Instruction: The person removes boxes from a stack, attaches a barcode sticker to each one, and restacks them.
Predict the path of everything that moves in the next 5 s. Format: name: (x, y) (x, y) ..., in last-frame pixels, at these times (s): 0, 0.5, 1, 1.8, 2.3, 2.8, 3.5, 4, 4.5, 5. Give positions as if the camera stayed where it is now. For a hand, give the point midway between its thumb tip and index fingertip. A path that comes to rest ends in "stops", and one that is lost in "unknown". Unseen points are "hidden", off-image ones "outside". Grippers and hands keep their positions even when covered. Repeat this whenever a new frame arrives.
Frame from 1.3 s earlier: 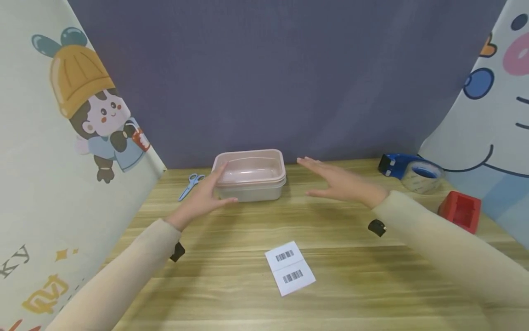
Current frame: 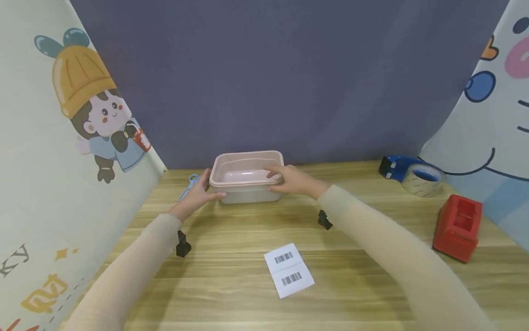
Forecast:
pink plastic box: (247, 171) (247, 171) (247, 172) (247, 172) (247, 171) (247, 170) (246, 162) (254, 154) (278, 152) (301, 154)
right hand: (268, 179) (267, 185) (268, 185) (266, 185) (266, 185) (267, 183) (268, 174) (279, 164) (305, 162) (328, 163)

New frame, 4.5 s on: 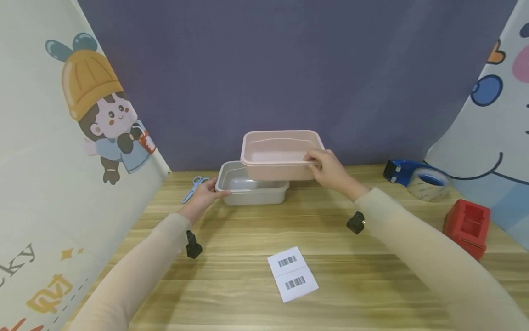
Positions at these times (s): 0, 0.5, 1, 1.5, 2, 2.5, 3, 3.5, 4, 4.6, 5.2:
pink plastic box: (283, 154) (306, 157) (326, 159) (335, 169) (333, 177) stops
left hand: (226, 184) (226, 184) (226, 184) (226, 185) (227, 184) (226, 184) (225, 185) (217, 182) (221, 187) (245, 213) (280, 251)
right hand: (309, 165) (332, 166) (356, 168) (367, 178) (363, 186) (364, 188) (358, 185) (351, 180) (341, 184) (327, 195) (313, 214)

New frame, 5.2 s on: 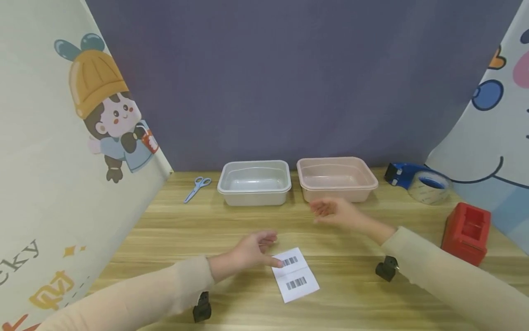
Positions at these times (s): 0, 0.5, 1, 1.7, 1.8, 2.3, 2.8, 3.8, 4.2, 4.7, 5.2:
barcode label backing sheet: (294, 274) (294, 274) (294, 273) (294, 272) (294, 272) (293, 270) (293, 263) (292, 244) stops
white barcode sticker: (297, 283) (297, 283) (296, 282) (296, 281) (296, 281) (296, 281) (299, 273) (301, 251) (301, 247) stops
left hand: (282, 251) (285, 262) (285, 262) (287, 266) (286, 266) (285, 263) (283, 260) (284, 246) (284, 243) (288, 241) (292, 244)
right hand: (315, 215) (308, 232) (299, 242) (298, 245) (299, 245) (301, 244) (304, 238) (308, 229) (307, 227) stops

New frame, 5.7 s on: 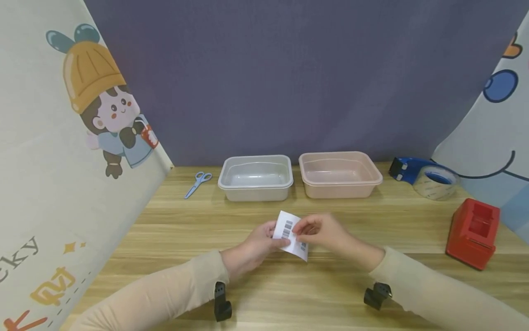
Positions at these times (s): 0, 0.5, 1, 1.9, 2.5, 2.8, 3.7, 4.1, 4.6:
barcode label backing sheet: (292, 236) (289, 236) (290, 239) (297, 251) (299, 258) stops
white barcode sticker: (303, 245) (300, 247) (299, 250) (305, 245) (306, 235) (305, 228) (292, 221) (277, 208) (265, 202)
left hand: (292, 237) (291, 238) (290, 240) (290, 249) (291, 251) (291, 248) (282, 215) (267, 209) (255, 206)
right hand: (299, 238) (294, 250) (296, 255) (299, 244) (306, 222) (308, 212) (290, 207) (291, 198) (281, 205)

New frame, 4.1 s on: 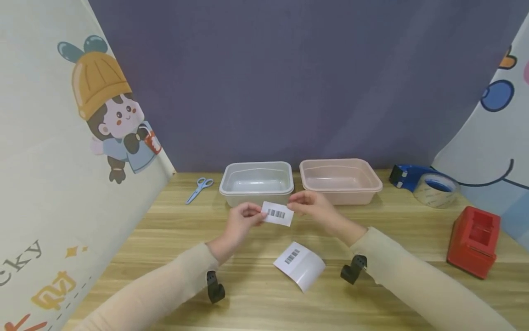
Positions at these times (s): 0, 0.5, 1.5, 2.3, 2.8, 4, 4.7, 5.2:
white barcode sticker: (277, 213) (266, 208) (257, 203) (257, 203) (257, 202) stops
left hand: (267, 214) (256, 211) (248, 207) (248, 206) (248, 205) (246, 206) (253, 207) (248, 210)
right hand: (292, 204) (282, 211) (271, 206) (270, 204) (270, 204) (263, 203) (263, 207) (266, 210)

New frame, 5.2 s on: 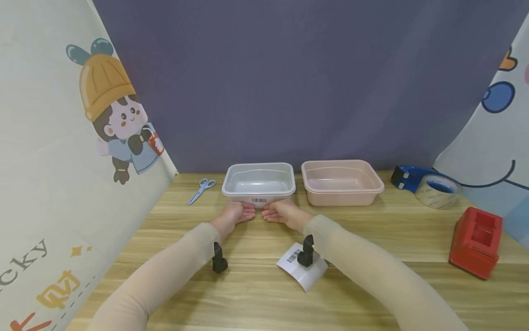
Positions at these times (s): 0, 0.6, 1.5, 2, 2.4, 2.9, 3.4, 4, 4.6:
left hand: (251, 211) (247, 205) (245, 208) (246, 209) (253, 208) (256, 208) (252, 207) (245, 201) (254, 217)
right hand: (268, 211) (270, 206) (270, 205) (273, 206) (269, 204) (267, 207) (271, 206) (279, 206) (288, 213)

